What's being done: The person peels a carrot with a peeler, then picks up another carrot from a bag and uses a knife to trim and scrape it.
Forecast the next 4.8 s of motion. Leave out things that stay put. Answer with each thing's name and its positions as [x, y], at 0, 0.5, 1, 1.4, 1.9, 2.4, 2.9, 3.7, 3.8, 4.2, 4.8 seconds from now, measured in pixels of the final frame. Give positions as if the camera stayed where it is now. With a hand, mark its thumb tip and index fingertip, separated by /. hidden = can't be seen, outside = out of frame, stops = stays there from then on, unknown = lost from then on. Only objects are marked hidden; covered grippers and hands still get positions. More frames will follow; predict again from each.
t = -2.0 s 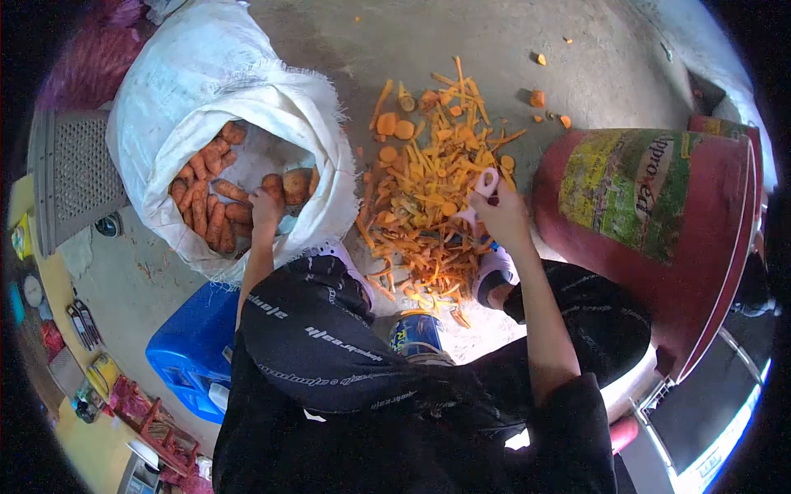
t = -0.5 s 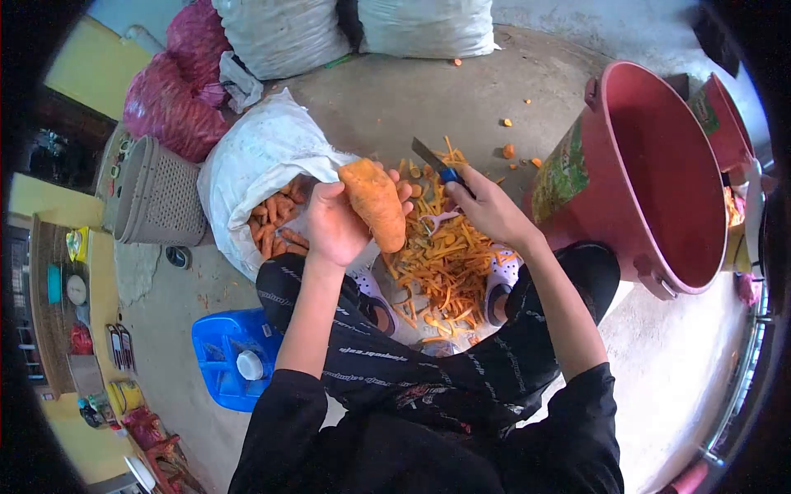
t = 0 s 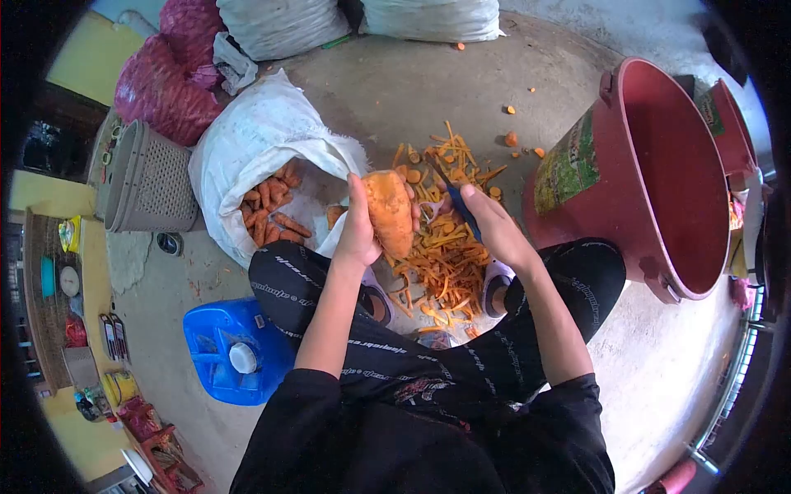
large thick carrot: [389, 212] [407, 208] [412, 198] [413, 205] [412, 210] [418, 211] [426, 218] [427, 230] [433, 235] [422, 226] [413, 218]
blue-handled knife: [455, 195] [465, 186] [472, 185] [429, 216] [433, 217] [433, 219] [439, 227] [440, 236] [444, 243] [435, 236] [431, 228]
left hand: [345, 175]/[402, 181] [403, 185]/[417, 183] [431, 222]/[407, 194] [420, 230]/[396, 211] [417, 228]/[404, 215] [420, 227]/[401, 213] [417, 229]/[411, 219] [418, 241]/[414, 228] [421, 240]/[422, 230] [424, 245]/[406, 227] [417, 240]/[411, 231]
right hand: [461, 192]/[447, 192] [466, 176]/[458, 179] [466, 184]/[464, 191] [430, 229]/[446, 229] [434, 230]/[448, 230] [435, 231]/[448, 229] [440, 242]/[449, 241] [443, 256]/[450, 256] [447, 267]/[455, 270] [441, 253]/[446, 245] [441, 244]/[445, 238]

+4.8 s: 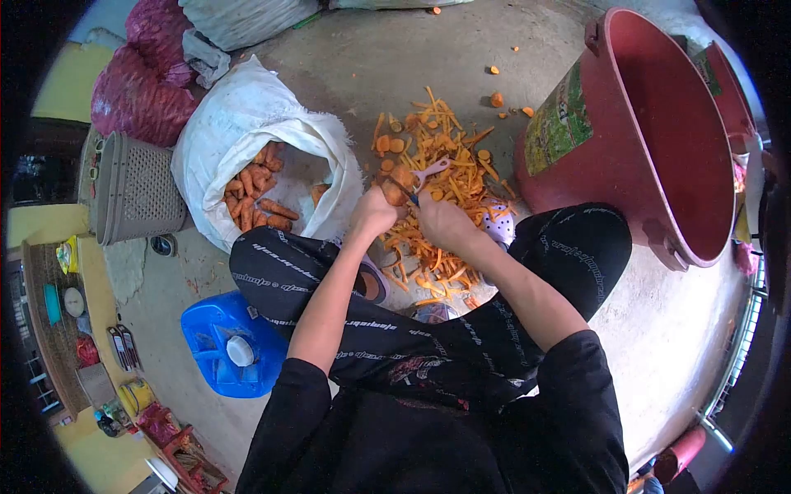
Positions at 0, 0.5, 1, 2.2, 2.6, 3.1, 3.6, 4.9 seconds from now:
blue-handled knife: [413, 198] [414, 200] [419, 213] hidden [437, 147] [439, 149] [427, 151] [463, 143]
left hand: [400, 212]/[394, 202] [407, 210]/[404, 213] [401, 215]/[386, 205] [432, 217]/[422, 178] [428, 213]/[415, 175] [429, 218]/[414, 183] [426, 216]/[418, 179] [433, 222]/[417, 183]
right hand: [425, 214]/[430, 207] [426, 221]/[432, 212] [424, 224]/[431, 217] [433, 213]/[437, 199] [417, 162]/[427, 166] [432, 169]/[436, 172] [399, 190]/[432, 149] [458, 147]/[472, 148]

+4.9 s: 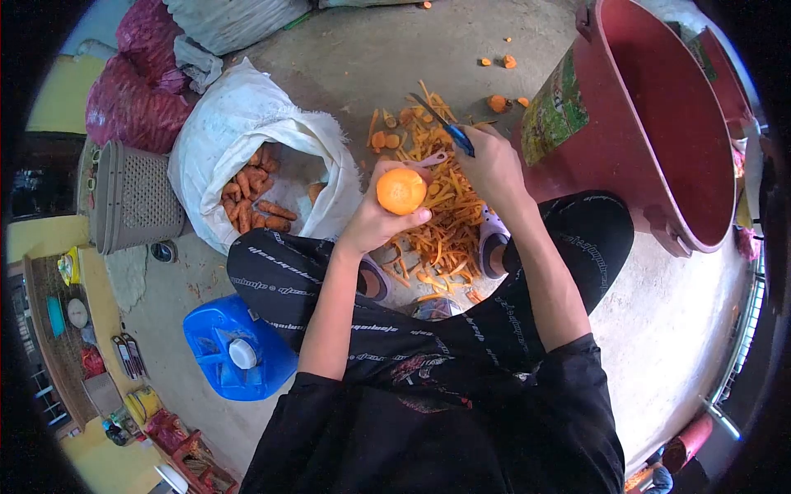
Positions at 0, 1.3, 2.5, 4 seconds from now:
large thick carrot: [400, 190] [397, 180] [381, 183] [391, 193]
blue-handled knife: [456, 135] [433, 153] [402, 193] [409, 205]
left hand: [429, 215]/[411, 177] [420, 199]/[402, 167] [385, 195]/[384, 191] [390, 207]/[381, 197]
right hand: [451, 138]/[466, 139] [414, 170]/[427, 189] [406, 207]/[423, 204] [412, 224]/[421, 221]

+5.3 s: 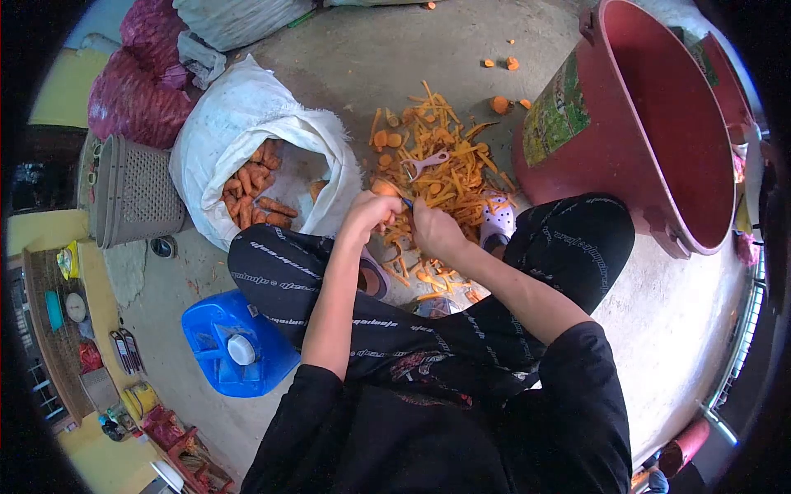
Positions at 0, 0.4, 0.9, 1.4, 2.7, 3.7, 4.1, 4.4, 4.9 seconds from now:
large thick carrot: [384, 191] [391, 190] [417, 193] [392, 184] [396, 182] [389, 175] [396, 182] [400, 179] [384, 173]
blue-handled knife: [407, 201] [409, 207] [424, 175] [441, 139] [446, 134] [417, 171] [417, 174] [400, 186] [421, 169]
left hand: [397, 208]/[393, 215] [392, 204]/[386, 204] [418, 200]/[402, 193] [422, 195]/[408, 170] [427, 195]/[417, 169] [362, 160]/[388, 158] [367, 166]/[393, 162] [368, 173]/[391, 171] [355, 163]/[385, 157]
right hand: [417, 224]/[422, 214] [417, 226]/[422, 220] [424, 225]/[424, 219] [424, 157]/[438, 158] [428, 147]/[427, 150] [391, 195]/[433, 176] [392, 194]/[432, 182] [389, 196]/[422, 194] [403, 177]/[426, 171]

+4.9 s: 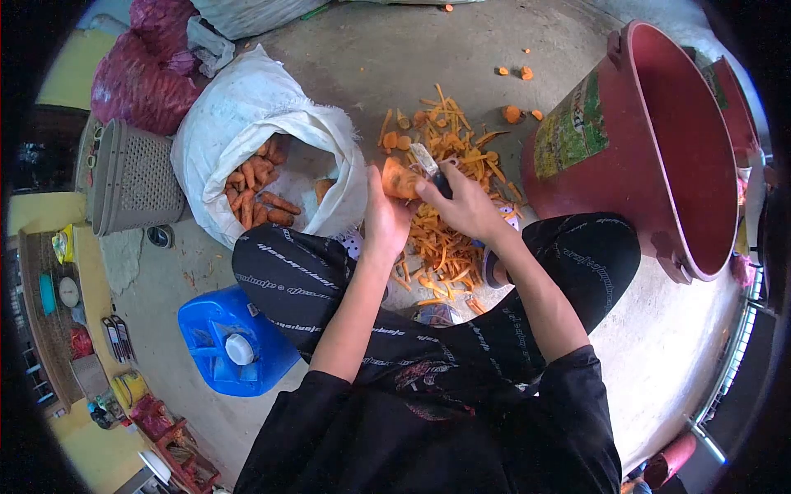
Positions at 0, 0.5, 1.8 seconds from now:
blue-handled knife: [439, 179] [444, 171] [441, 201]
left hand: [371, 168]/[402, 164] [380, 166]/[415, 163] [391, 169]/[403, 171]
right hand: [421, 187]/[443, 180] [423, 189]/[442, 176] [451, 208]/[453, 203]

